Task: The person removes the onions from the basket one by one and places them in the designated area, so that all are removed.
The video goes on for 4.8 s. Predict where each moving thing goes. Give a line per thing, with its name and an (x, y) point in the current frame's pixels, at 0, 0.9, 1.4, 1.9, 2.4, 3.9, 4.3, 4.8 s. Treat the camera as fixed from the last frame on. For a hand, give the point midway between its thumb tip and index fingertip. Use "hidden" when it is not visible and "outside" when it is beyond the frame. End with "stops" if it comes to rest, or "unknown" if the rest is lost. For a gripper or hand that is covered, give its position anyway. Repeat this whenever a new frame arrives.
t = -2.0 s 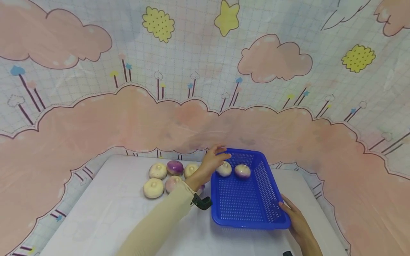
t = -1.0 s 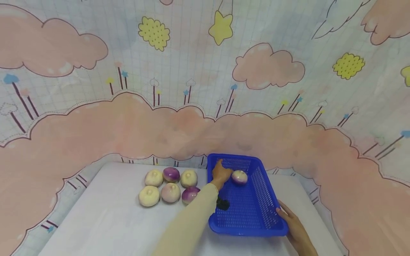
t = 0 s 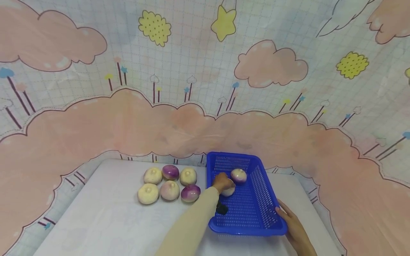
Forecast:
cream-white onion: (228, 188) (238, 183) (231, 175) (220, 172) (207, 172) (185, 210) (187, 215) (187, 213)
left hand: (227, 183) (237, 178) (230, 170) (218, 166) (205, 167) (183, 205) stops

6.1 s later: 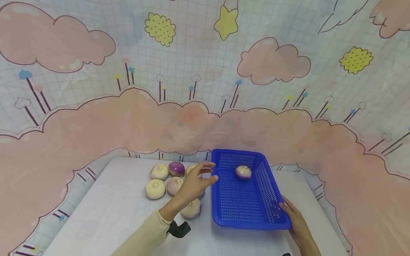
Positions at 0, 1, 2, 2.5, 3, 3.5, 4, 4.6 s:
white onion with purple tinge: (243, 173) (243, 173) (244, 173) (244, 173) (245, 173) (252, 180) (255, 191) (258, 188)
left hand: (212, 171) (237, 160) (237, 168) (241, 171) (242, 175) (247, 179) (250, 187) (253, 184)

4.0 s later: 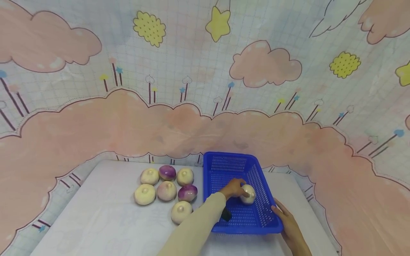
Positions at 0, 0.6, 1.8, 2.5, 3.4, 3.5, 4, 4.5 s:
white onion with purple tinge: (247, 194) (250, 191) (233, 178) (212, 181) (182, 198) (177, 199) (162, 205) (159, 211)
left hand: (243, 190) (245, 187) (226, 174) (204, 178) (174, 194) (169, 195) (155, 200) (153, 207)

